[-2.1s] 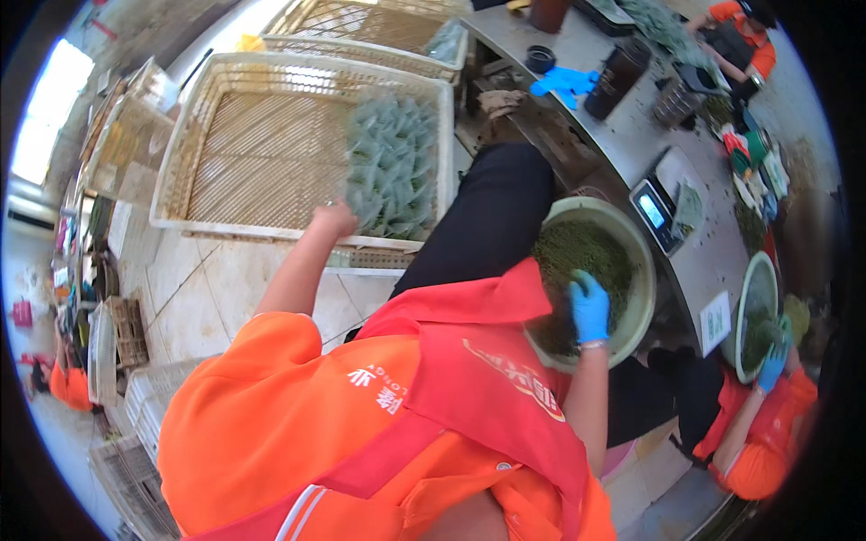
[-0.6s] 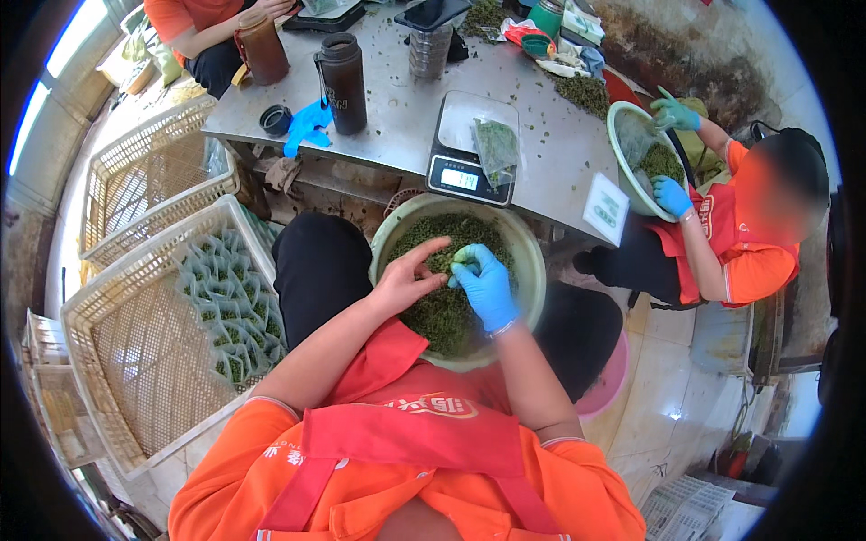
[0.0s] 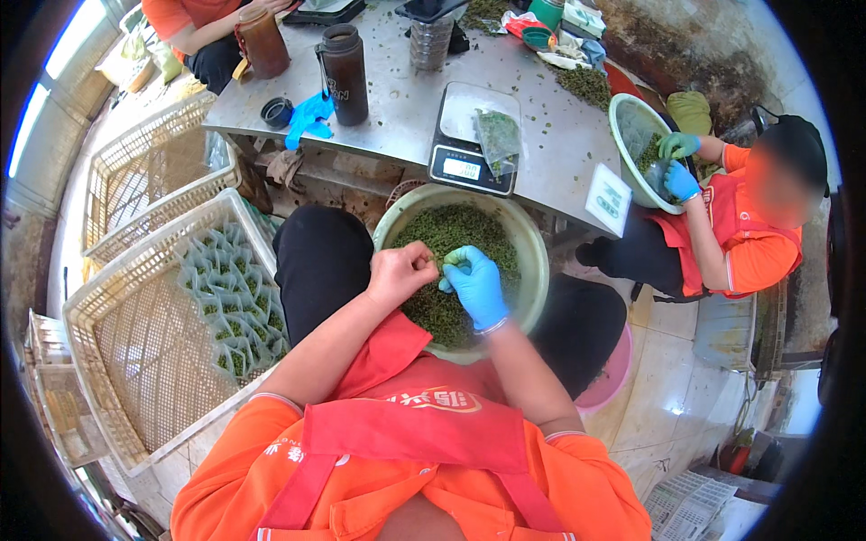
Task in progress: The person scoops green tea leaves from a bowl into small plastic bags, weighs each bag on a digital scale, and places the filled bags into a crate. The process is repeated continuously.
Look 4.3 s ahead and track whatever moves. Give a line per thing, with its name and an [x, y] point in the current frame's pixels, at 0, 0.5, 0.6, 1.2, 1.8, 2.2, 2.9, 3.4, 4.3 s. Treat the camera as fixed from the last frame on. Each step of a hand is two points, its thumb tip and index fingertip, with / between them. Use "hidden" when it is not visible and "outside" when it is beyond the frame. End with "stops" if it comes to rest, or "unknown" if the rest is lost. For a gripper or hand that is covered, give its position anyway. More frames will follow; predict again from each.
small plastic bag of tea leaves: [498, 138] [498, 138] [498, 138] [498, 138] [498, 138] [498, 138] [498, 138] [495, 127] [411, 158]
left hand: [430, 264]/[425, 259] [408, 231]/[411, 238] [412, 233]/[413, 240] [427, 244]/[427, 254] [421, 239]/[424, 243] [437, 271]/[438, 249] [426, 210]/[422, 196] [416, 193]/[413, 181] [413, 186]/[400, 148]
right hand: [445, 268]/[446, 263] [469, 257]/[467, 251] [480, 252]/[480, 246] [477, 251]/[475, 244] [438, 271]/[439, 261] [443, 266]/[443, 261] [482, 211]/[490, 184] [488, 159]/[494, 144] [423, 194]/[412, 175]

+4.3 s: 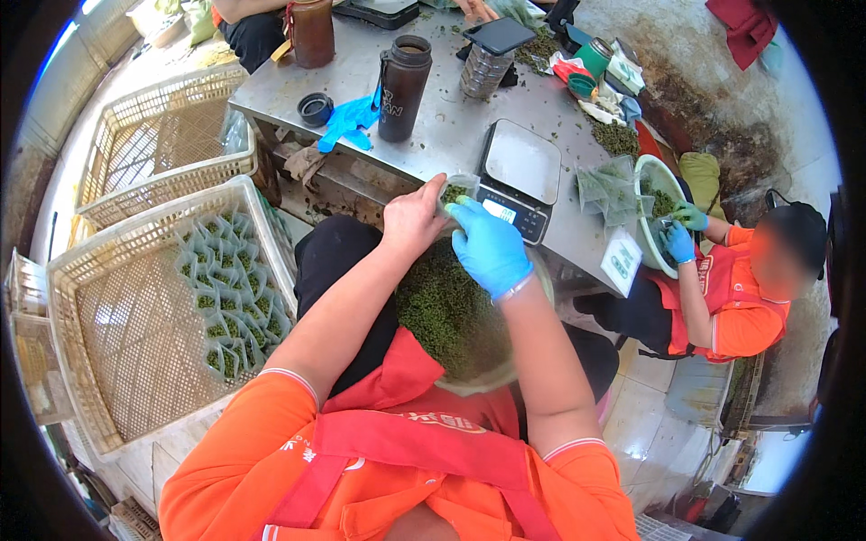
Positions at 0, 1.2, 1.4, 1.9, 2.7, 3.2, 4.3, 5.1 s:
small plastic bag of tea leaves: [457, 195] [448, 184] [438, 192] [162, 299] hidden hidden hidden hidden
small plastic bag of tea leaves: hidden [595, 188] [574, 165] [533, 180] stops
left hand: [444, 217]/[439, 177] [440, 198]/[421, 174] [427, 189]/[418, 172] [165, 306]/[156, 290] [250, 283]/[238, 263] [459, 303]/[461, 301] [443, 303]/[445, 285] [462, 302]/[467, 294]
right hand: [459, 232]/[451, 209] [588, 186]/[585, 179] [569, 180]/[567, 169] [515, 267]/[511, 251] [442, 321]/[445, 309] [496, 302]/[496, 288] [449, 306]/[450, 299] [477, 303]/[472, 300]

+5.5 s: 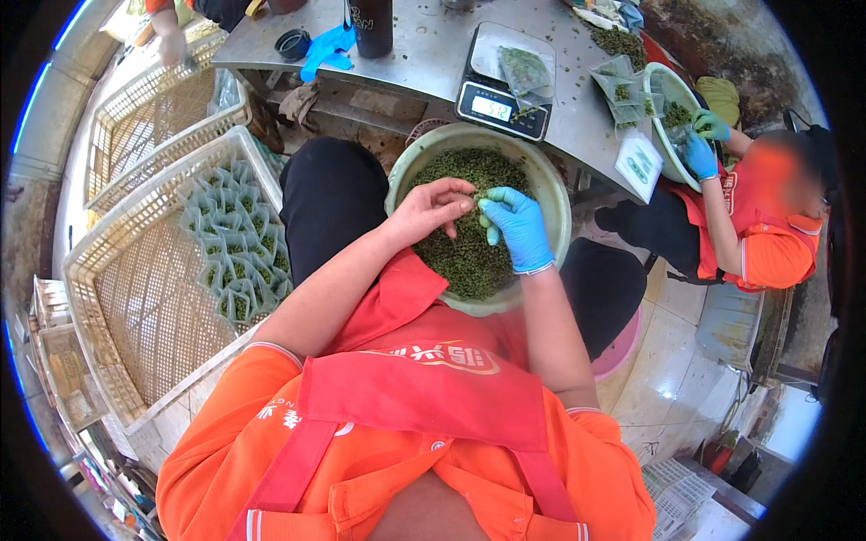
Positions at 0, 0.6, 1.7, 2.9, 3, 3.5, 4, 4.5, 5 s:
left hand: [467, 205]/[472, 195] [467, 212]/[470, 211] [456, 199]/[456, 203] [440, 186]/[440, 171] [441, 187]/[442, 173] [458, 215]/[460, 198] [462, 211]/[465, 209] [459, 200]/[461, 194] [447, 187]/[452, 185]
right hand: [485, 201]/[484, 196] [503, 196]/[501, 199] [511, 141]/[512, 119] [547, 126]/[531, 118] [534, 149]/[522, 143] [481, 232]/[485, 228] [496, 199]/[494, 194] [479, 193]/[470, 186] [488, 209]/[483, 202]

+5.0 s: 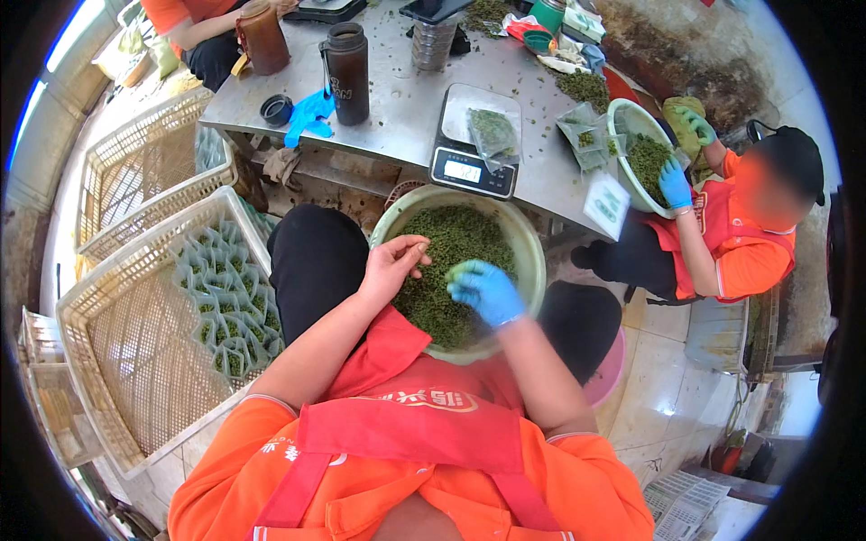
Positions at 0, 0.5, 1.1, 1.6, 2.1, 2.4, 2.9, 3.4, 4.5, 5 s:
small plastic bag of tea leaves: [492, 134] [492, 134] [492, 128] [413, 164] [419, 162] [401, 158] [408, 162] [189, 245] hidden hidden
small plastic bag of tea leaves: hidden hidden hidden hidden hidden hidden [574, 87] [477, 121] stops
left hand: [425, 248]/[429, 245] [439, 285]/[442, 265] [393, 177]/[390, 168] [408, 185]/[398, 154] [406, 189]/[403, 154] [407, 179]/[386, 155] [421, 181]/[392, 152] [195, 252]/[186, 240] [381, 267]/[384, 245] [440, 279]/[442, 260]
right hand: [463, 265]/[458, 259] [483, 237]/[479, 224] [483, 163]/[487, 145] [418, 181]/[412, 166] [414, 187]/[408, 176] [567, 117]/[572, 98] [586, 103]/[585, 91] [529, 191]/[527, 174] [453, 278]/[458, 270] [486, 177]/[488, 149]

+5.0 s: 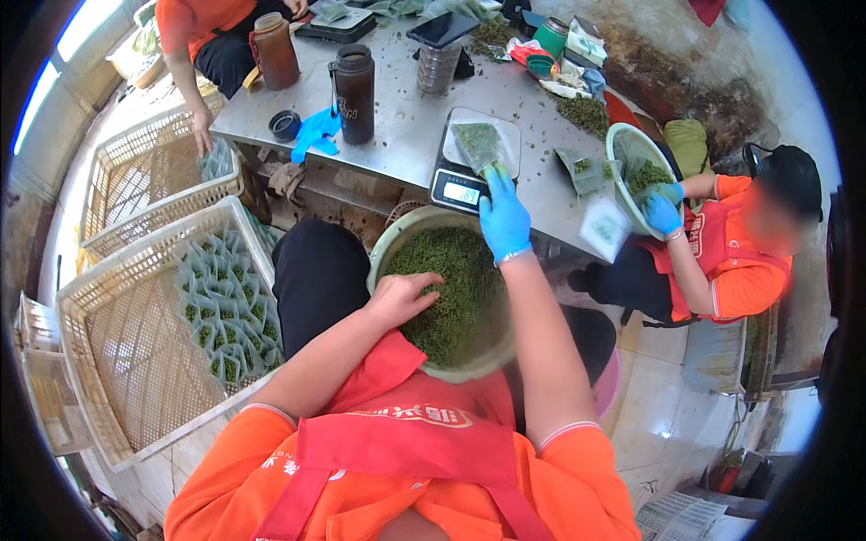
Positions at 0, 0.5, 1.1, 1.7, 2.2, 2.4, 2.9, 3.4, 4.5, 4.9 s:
small plastic bag of tea leaves: [478, 145] [478, 145] [478, 145] [478, 145] [478, 145] [478, 145] [473, 139] [407, 179] [391, 181] [159, 253]
small plastic bag of tea leaves: hidden hidden hidden hidden hidden hidden hidden hidden [529, 129] [479, 150]
left hand: [436, 297]/[439, 279] [439, 283]/[440, 257] [436, 286]/[428, 287] [439, 293]/[436, 281] [452, 236]/[449, 194] [455, 264]/[470, 224] [397, 185]/[392, 171] [392, 203]/[395, 168] [384, 180]/[370, 172] [170, 258]/[158, 255]
right hand: [484, 199]/[487, 172] [462, 254]/[463, 245] [456, 278]/[455, 272] [477, 194]/[487, 175] [477, 244]/[481, 244] [495, 230]/[499, 215] [470, 173]/[470, 158] [403, 204]/[401, 195] [524, 157]/[534, 137] [502, 219]/[504, 198]

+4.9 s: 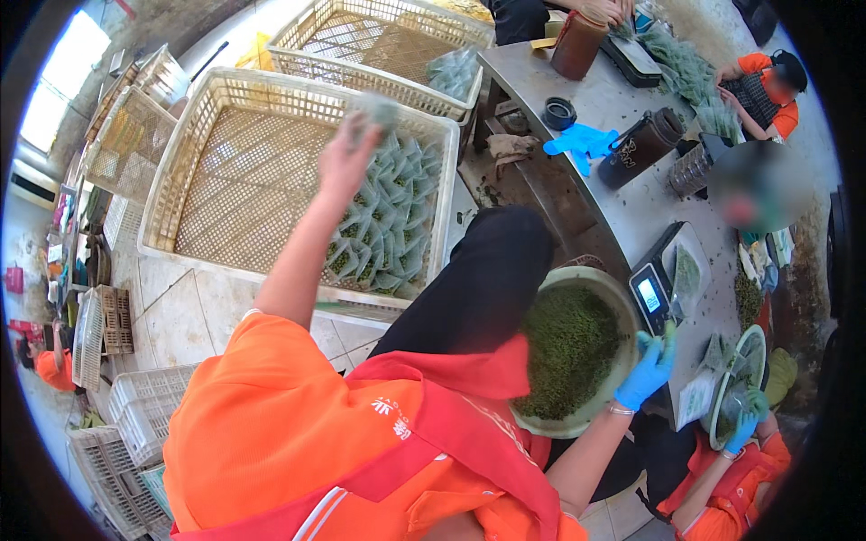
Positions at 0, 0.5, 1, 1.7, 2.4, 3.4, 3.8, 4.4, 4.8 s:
small plastic bag of tea leaves: [375, 116] [348, 156] hidden hidden hidden hidden hidden hidden hidden
small plastic bag of tea leaves: [686, 275] [686, 275] [686, 275] [683, 275] [682, 277] [683, 280] [683, 282] [683, 265] [622, 265]
left hand: [379, 129]/[364, 114] [354, 176]/[339, 159] [539, 240]/[550, 227] [569, 345]/[580, 334] [597, 327]/[618, 312] [604, 250]/[622, 220] [607, 258]/[626, 231] [611, 264]/[629, 247] [610, 270]/[630, 242]
right hand: [654, 337]/[666, 322] [588, 353]/[596, 339] [555, 349]/[563, 347] [663, 304]/[675, 297] [665, 293]/[667, 297] [672, 331]/[686, 322] [686, 311]/[698, 300] [664, 288]/[667, 278] [608, 282]/[610, 277]

